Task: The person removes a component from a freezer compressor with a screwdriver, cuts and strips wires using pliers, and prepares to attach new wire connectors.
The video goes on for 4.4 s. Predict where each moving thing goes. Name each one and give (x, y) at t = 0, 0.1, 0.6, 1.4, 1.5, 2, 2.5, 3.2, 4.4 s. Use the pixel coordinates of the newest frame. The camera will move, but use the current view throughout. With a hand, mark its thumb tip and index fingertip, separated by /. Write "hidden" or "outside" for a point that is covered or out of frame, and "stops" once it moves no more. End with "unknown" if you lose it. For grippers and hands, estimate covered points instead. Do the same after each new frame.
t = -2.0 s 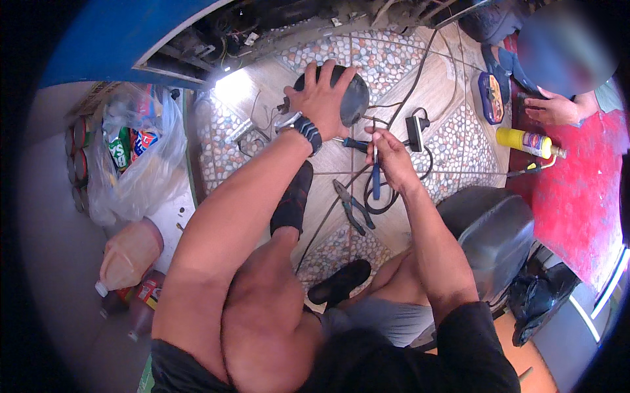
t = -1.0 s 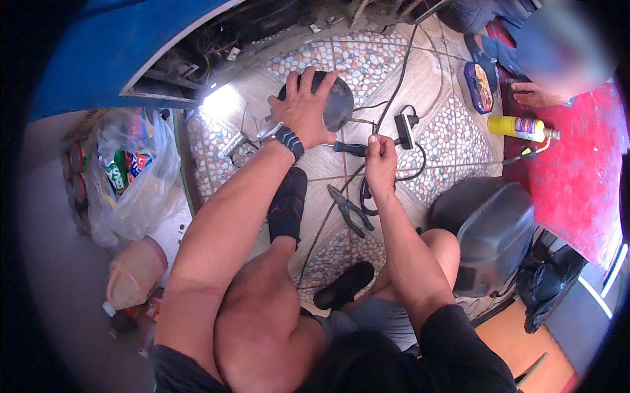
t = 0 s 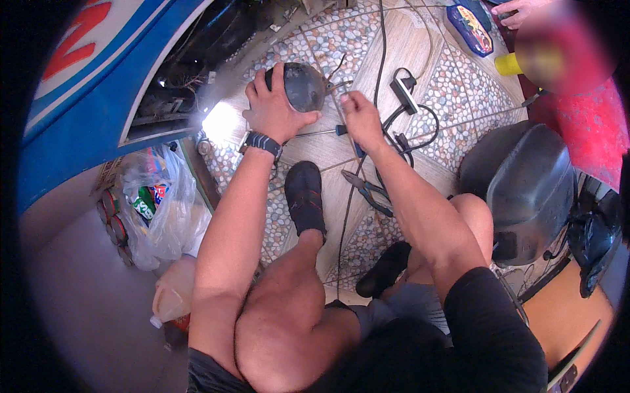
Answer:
blue-handled scissors: (354, 136) (359, 138) (332, 127) (349, 124) (361, 132) (400, 53) (409, 47) (392, 130) (375, 132)
left hand: (316, 116)/(281, 62) (316, 118)/(281, 62) (310, 114)/(280, 58) (318, 114)/(284, 60) (313, 114)/(279, 62) (330, 130)/(304, 74) (331, 129)/(304, 74) (320, 119)/(290, 64) (317, 118)/(288, 65)
right hand: (342, 99)/(344, 99) (345, 99)/(344, 101) (339, 92)/(326, 98) (351, 87)/(345, 95) (352, 97)/(356, 107) (384, 84)/(383, 82) (390, 76)/(386, 74) (366, 102)/(369, 96) (352, 102)/(352, 107)

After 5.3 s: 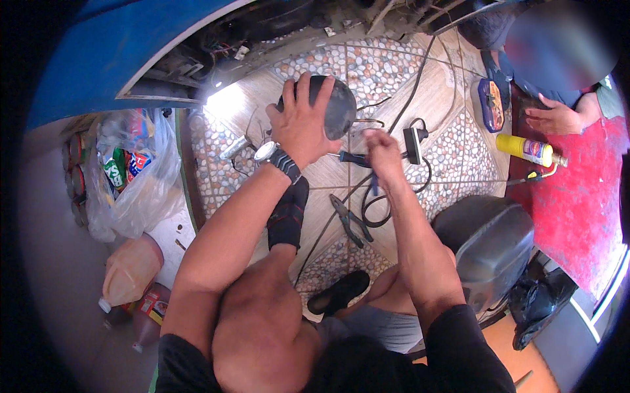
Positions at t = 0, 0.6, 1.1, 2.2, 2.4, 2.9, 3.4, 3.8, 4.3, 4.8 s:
black round compressor: (321, 107) (319, 94) (313, 87) (313, 86) (314, 86) (315, 95) (319, 102) (316, 96) (321, 102) (319, 106)
blue-handled scissors: (374, 172) (401, 155) (380, 125) (382, 119) (384, 116) (384, 145) (399, 122) (383, 110) (414, 109) (341, 247)
left hand: (332, 142)/(330, 79) (329, 124)/(320, 60) (322, 109)/(313, 48) (320, 106)/(310, 46) (318, 107)/(309, 47) (323, 129)/(316, 64) (329, 140)/(329, 77) (324, 129)/(320, 64) (329, 135)/(327, 72) (333, 141)/(330, 78)
right hand: (366, 131)/(362, 137) (395, 125)/(392, 125) (372, 113)/(374, 111) (372, 112)/(372, 107) (376, 107)/(376, 102) (392, 102)/(379, 109) (377, 124)/(378, 119) (375, 113)/(375, 109) (391, 120)/(388, 114) (326, 231)/(332, 224)

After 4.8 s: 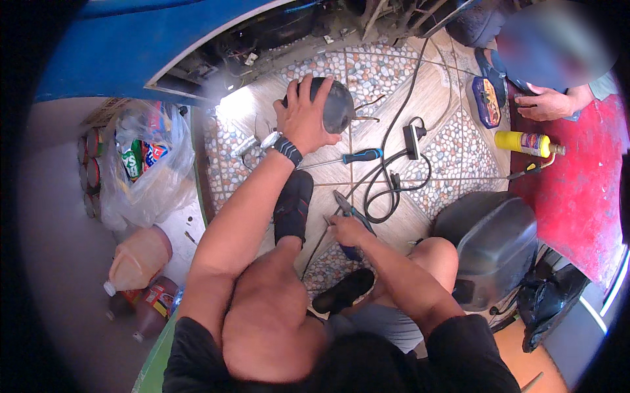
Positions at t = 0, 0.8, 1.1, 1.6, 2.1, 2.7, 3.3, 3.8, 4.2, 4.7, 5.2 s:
blue-handled scissors: (345, 243) (328, 245) stops
teal-handled pliers: (349, 211) (360, 218) (387, 166) (381, 146) (375, 143) (375, 145) (376, 145) (376, 144) (374, 144) (378, 143) (372, 150)
left hand: (334, 138)/(330, 80) (369, 140)/(371, 142) (372, 123)/(375, 121) (367, 117)/(373, 121) (364, 115)/(374, 122) stops
right hand: (330, 228)/(336, 222) (351, 227)/(355, 225) (381, 198)/(392, 178) (373, 177)/(387, 158) (368, 178)/(380, 161) (368, 174)/(373, 159) (365, 178)/(370, 164) (367, 172)/(377, 157) (366, 174)/(376, 155) (369, 173)/(380, 157) (364, 175)/(368, 160)

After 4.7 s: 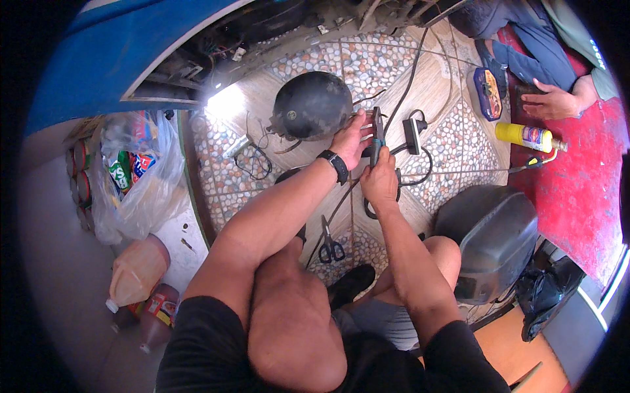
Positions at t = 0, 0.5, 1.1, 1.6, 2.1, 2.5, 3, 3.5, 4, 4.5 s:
teal-handled pliers: (377, 140) (372, 150) (374, 141) (373, 142) (376, 170) (367, 183) (350, 184) (352, 186) (353, 187) (349, 185)
left hand: (361, 110)/(371, 116) (359, 110)/(370, 117) (369, 120)/(379, 116) (367, 122)/(376, 119) (368, 138)/(377, 134) (312, 187)/(310, 180) (246, 180)/(249, 184) (251, 187)/(253, 184) (232, 236)/(230, 226) (188, 243)/(180, 243)
right hand: (368, 169)/(379, 152) (363, 173)/(367, 157) (358, 169)/(358, 156) (364, 162)/(361, 154) (392, 186)/(379, 170) (358, 211)/(356, 191) (340, 209)/(339, 191) (346, 212)/(343, 198) stops

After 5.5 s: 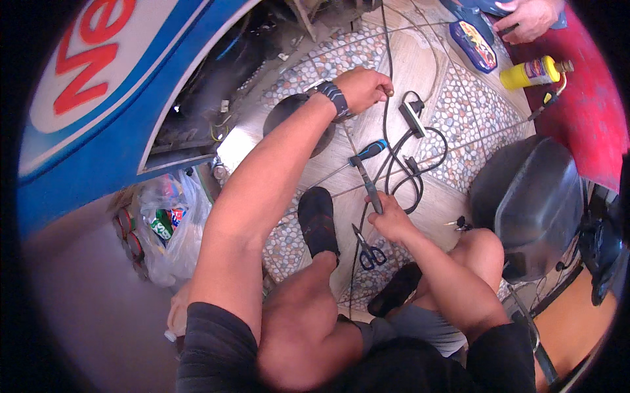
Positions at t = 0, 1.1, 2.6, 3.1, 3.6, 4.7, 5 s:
teal-handled pliers: (370, 187) (380, 166) (369, 147) (371, 146) (370, 148) stops
small brass valve with copper stem: (388, 92) (375, 101) stops
left hand: (386, 96)/(389, 89) (367, 104)/(372, 100) (369, 103)/(372, 99) (370, 103)/(374, 100) (369, 103)/(373, 99) (363, 104)/(366, 100) (362, 103)/(366, 99)
right hand: (372, 216)/(370, 197) (374, 194)/(375, 176) (362, 174)/(366, 158) (361, 164)/(369, 160) (359, 172)/(372, 148) (355, 166)/(370, 139) (354, 164)/(369, 139)

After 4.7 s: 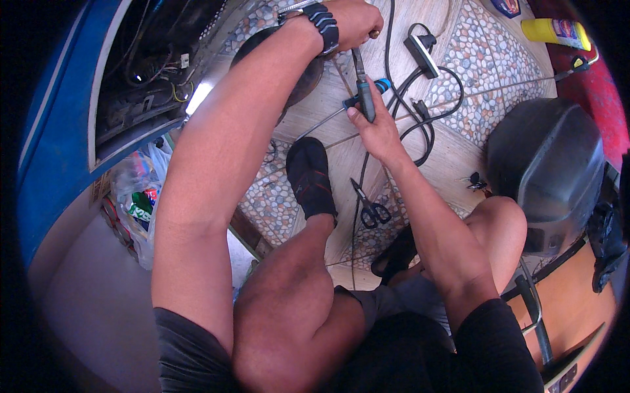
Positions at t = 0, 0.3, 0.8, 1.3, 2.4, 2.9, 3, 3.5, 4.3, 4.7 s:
teal-handled pliers: (363, 86) (363, 86) (364, 86) (361, 85) (363, 85) (359, 85) (359, 85) (357, 87) (339, 101) (350, 93)
left hand: (356, 37)/(360, 33) (355, 35)/(361, 32) (358, 37)/(362, 34) (359, 35)/(365, 31) (361, 34)/(366, 31) (359, 34)/(365, 31) (358, 34)/(365, 31) (361, 35)/(362, 33) (364, 34)/(362, 31) (338, 44)/(346, 30)
right hand: (350, 112)/(368, 79) (349, 109)/(366, 79) (353, 110)/(363, 89) (350, 120)/(361, 87) (354, 114)/(360, 91) (352, 115)/(349, 98) (353, 114)/(351, 100) (346, 119)/(344, 109) (328, 139)/(329, 123) (339, 127)/(345, 107)

